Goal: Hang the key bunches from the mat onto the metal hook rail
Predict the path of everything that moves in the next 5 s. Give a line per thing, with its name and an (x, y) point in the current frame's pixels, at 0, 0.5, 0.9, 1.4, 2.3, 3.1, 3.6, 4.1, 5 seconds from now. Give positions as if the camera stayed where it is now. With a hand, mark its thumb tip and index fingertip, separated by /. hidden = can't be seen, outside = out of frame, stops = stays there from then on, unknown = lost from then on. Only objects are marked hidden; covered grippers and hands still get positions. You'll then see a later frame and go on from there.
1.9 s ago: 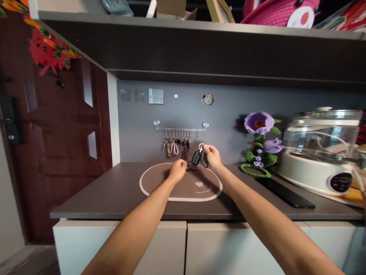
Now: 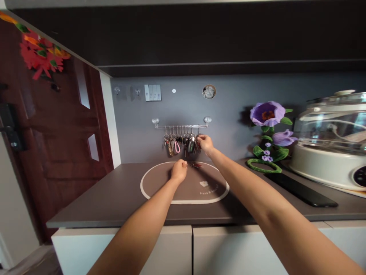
key with red tag: (196, 166) (196, 166) (193, 168) (192, 167) (198, 160) (204, 139) (202, 138) (201, 141) (197, 143)
left hand: (185, 162)/(187, 167) (185, 164)/(186, 166) (185, 166)/(187, 167) (186, 166)/(186, 167) (186, 165)/(187, 166) (187, 166)/(189, 167) (187, 167)/(189, 167) (188, 167)/(188, 164) (173, 190)/(158, 159)
right hand: (198, 138)/(197, 137) (197, 160)/(196, 160) (192, 167)/(192, 166) (193, 167)/(191, 167) (198, 155)/(201, 158) (204, 132)/(205, 135) (202, 132)/(203, 133) (202, 139)/(202, 138) (197, 186)/(207, 155)

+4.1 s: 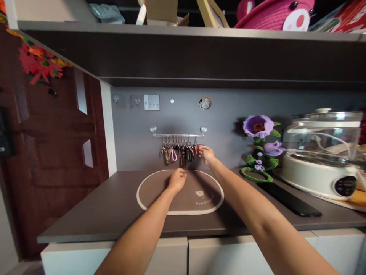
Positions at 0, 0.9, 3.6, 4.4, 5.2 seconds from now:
key bunch with pink loop: (174, 154) (174, 154) (168, 168) (156, 175) (156, 175)
key bunch with black car fob: (190, 154) (190, 154) hidden (178, 183) (178, 183)
key with red tag: (197, 150) (195, 179) stops
key bunch with brown leather fob: (182, 158) (182, 158) (171, 180) (168, 188) (168, 188)
key bunch with gold-brown strap: (167, 156) (167, 156) (165, 174) (148, 184) (148, 184)
left hand: (184, 175)/(184, 172) (169, 201)/(155, 169) (165, 160)/(166, 162) (156, 164)/(155, 172) (148, 167)/(145, 186)
right hand: (198, 148)/(198, 147) (193, 196)/(203, 166) unknown

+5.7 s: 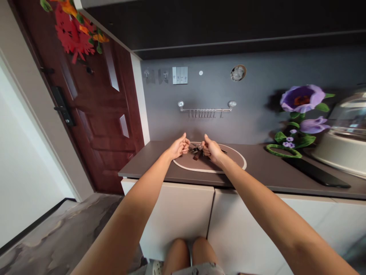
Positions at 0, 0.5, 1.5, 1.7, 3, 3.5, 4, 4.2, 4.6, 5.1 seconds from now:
key bunch with pink loop: (183, 146) (183, 146) (184, 147) (184, 145) (182, 142) (183, 142) (188, 135) (189, 131) (188, 123) (187, 125)
left hand: (185, 133)/(188, 143) (184, 133)/(184, 134) (183, 144)/(183, 146) (183, 142)/(184, 144) (183, 130)/(183, 132) (185, 130)/(185, 132) (179, 129)/(181, 134) (180, 133)/(180, 138) (181, 136)/(180, 140) (180, 137)/(179, 140)

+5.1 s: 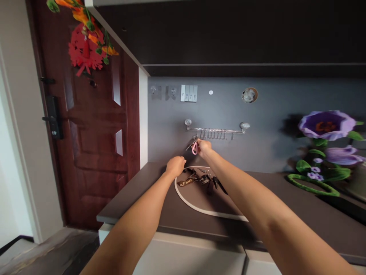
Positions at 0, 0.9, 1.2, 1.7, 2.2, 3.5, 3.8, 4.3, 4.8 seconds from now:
small black-headed key bunch: hidden hidden hidden (190, 171) (190, 171) (192, 166) (194, 165) (199, 160) (205, 145)
left hand: (185, 161)/(183, 164) (184, 163)/(185, 163) (185, 166)/(186, 165) (185, 171)/(186, 170) (185, 170)/(185, 171) (192, 160)/(192, 162) (194, 160)/(192, 161) (192, 163)/(194, 165) (194, 166)/(195, 169)
right hand: (197, 139)/(197, 140) (199, 151)/(198, 148) (201, 159)/(201, 155) (195, 171)/(192, 171) (194, 171)/(191, 172) (194, 161)/(194, 163) (195, 161)/(196, 162) (200, 156)/(201, 158) (207, 142)/(207, 142)

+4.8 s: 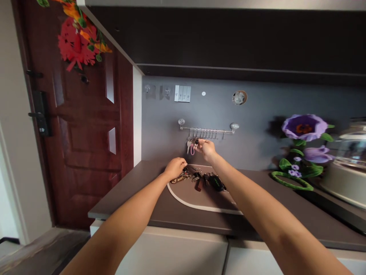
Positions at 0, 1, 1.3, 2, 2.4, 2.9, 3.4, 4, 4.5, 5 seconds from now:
silver key bunch: hidden hidden hidden (189, 175) (189, 175) (189, 175) (185, 170) (186, 163) (189, 165) (189, 166)
left hand: (186, 164)/(186, 166) (186, 164)/(186, 167) (185, 164)/(186, 166) (186, 167)/(186, 168) (189, 177)/(187, 175) (184, 174)/(184, 174) (181, 166)/(181, 168) (183, 158)/(181, 160) stops
right hand: (198, 141)/(199, 141) (196, 140)/(196, 139) (196, 143)/(195, 141) (196, 158)/(195, 157) (195, 168)/(192, 168) (193, 169)/(191, 169) (193, 169)/(190, 169) (191, 167)/(188, 166) (188, 165)/(189, 166) (192, 163)/(192, 164)

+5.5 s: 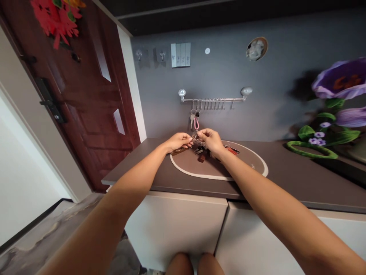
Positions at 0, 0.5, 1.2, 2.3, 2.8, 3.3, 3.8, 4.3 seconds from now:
silver key bunch: (196, 141) (198, 140) (202, 122) (202, 115) stops
left hand: (193, 139)/(191, 142) (194, 139)/(192, 141) (190, 139)/(191, 142) (189, 139)/(190, 142) (189, 139)/(190, 142) (188, 139)/(189, 142) (189, 145)/(190, 144) (189, 148)/(192, 146)
right hand: (197, 132)/(198, 135) (201, 130)/(201, 133) (205, 115)/(206, 119) (205, 108)/(204, 109) (204, 111)/(203, 113) (205, 120)/(207, 116) (200, 138)/(198, 136) (197, 145)/(196, 144)

